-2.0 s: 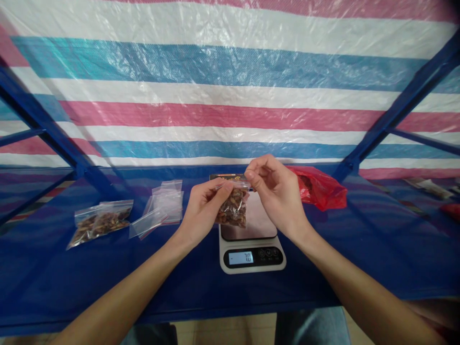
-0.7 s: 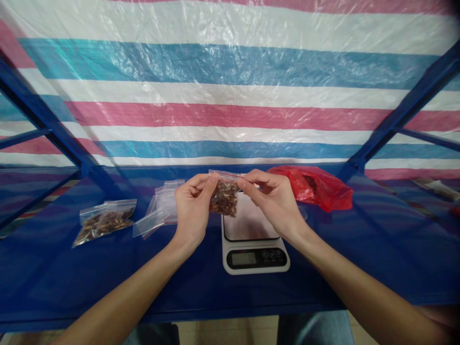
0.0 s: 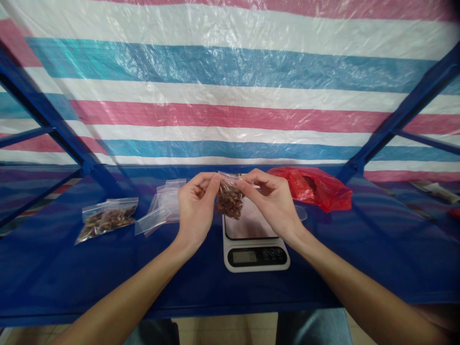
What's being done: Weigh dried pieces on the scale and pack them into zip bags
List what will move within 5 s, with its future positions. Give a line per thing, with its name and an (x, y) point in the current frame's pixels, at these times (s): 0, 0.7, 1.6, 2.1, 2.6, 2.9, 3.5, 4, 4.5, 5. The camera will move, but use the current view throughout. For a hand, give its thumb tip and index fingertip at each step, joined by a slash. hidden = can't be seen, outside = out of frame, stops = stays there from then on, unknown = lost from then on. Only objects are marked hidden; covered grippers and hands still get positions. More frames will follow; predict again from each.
small zip bag of dried pieces: (230, 197) (233, 199) (231, 196) (228, 199) (121, 183) (118, 208) stops
small clear plastic cup: (301, 213) (301, 213) (301, 213) (301, 213) (301, 213) (301, 213) (301, 213) (274, 185) (263, 195) (256, 206)
left hand: (221, 174)/(224, 178) (235, 184)/(234, 186) (231, 182)/(236, 181) (222, 175)/(233, 183) (133, 168)/(140, 176) (119, 197)/(112, 177) (156, 221)/(165, 212) (220, 186)/(228, 186) (208, 188)/(217, 187) (211, 192)/(220, 192)
right hand: (237, 182)/(238, 186) (232, 186)/(237, 192) (239, 183)/(247, 188) (237, 185)/(251, 194) (260, 163)/(259, 160) (262, 168)/(259, 164) (310, 225)/(307, 201) (268, 189)/(271, 170) (259, 194)/(264, 180) (251, 205)/(259, 182)

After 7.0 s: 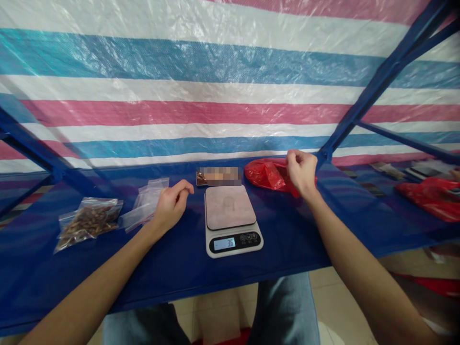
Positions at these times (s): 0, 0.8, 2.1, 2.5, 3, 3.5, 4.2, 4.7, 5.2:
pinch of brown dried pieces: hidden hidden hidden hidden hidden hidden (276, 161) (280, 154) (232, 195)
right hand: (290, 152)/(288, 167) (277, 167)/(273, 172) (268, 173)/(264, 175) (266, 177)/(263, 178) (264, 179)/(263, 178) (270, 171)/(270, 173) (273, 165)/(271, 164) (279, 157)/(280, 156) (230, 194)/(232, 200)

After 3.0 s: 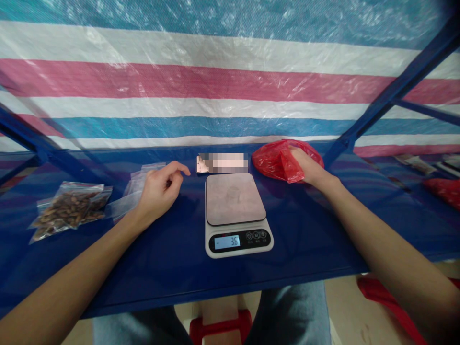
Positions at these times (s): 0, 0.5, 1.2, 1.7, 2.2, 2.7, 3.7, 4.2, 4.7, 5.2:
pinch of brown dried pieces: hidden hidden (291, 146) (300, 136) (237, 183) (235, 186) stops
right hand: (275, 167)/(274, 166) (283, 157)/(283, 160) (288, 150)/(286, 149) (300, 138)/(302, 137) (236, 183)/(237, 190) (232, 186)/(237, 194) (295, 148)/(293, 152) unknown

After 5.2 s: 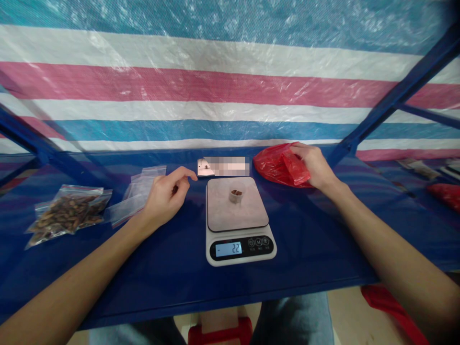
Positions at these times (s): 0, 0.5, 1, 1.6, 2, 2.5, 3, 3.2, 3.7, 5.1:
pinch of brown dried pieces: hidden (292, 151) (308, 142) (237, 190) stops
right hand: (287, 161)/(287, 166) (290, 156)/(289, 155) (309, 141)/(312, 136) (238, 188)/(232, 193) (235, 192)/(234, 196) (239, 186)/(237, 191) (308, 140)/(307, 149) (292, 155)/(303, 168) (287, 169)/(284, 171) (286, 171)/(277, 171)

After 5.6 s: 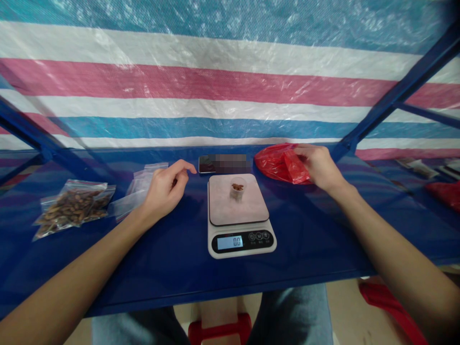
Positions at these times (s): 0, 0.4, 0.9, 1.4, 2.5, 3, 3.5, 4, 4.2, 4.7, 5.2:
pinch of brown dried pieces: hidden (314, 138) (235, 181) (238, 185) stops
right hand: (291, 159)/(291, 167) (312, 137)/(312, 135) (236, 183)/(230, 185) (260, 158)/(254, 162) (283, 173)/(271, 169) (278, 175)/(270, 164) (278, 175)/(269, 164) (279, 172)/(276, 173) (281, 169)/(280, 169) (287, 165)/(289, 165) (295, 157)/(294, 155)

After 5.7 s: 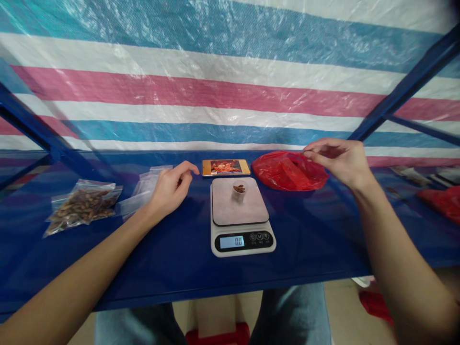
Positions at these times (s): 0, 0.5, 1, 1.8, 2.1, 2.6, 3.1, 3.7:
pinch of brown dried pieces: (303, 152) (265, 160) (239, 185) (240, 185) (239, 187) stops
left hand: (189, 172)/(197, 175) (188, 173)/(197, 175) (190, 174)/(198, 176) (215, 182)/(221, 185) (210, 180)/(218, 183) (201, 173)/(208, 175) (197, 171)/(202, 172) (196, 172)/(202, 173)
right hand: (305, 155)/(307, 151) (267, 162)/(265, 160) (243, 187)/(238, 191) (242, 186)/(238, 187) (248, 175)/(244, 179) (292, 135)/(282, 143) (281, 144)/(275, 154) (238, 202)/(235, 190)

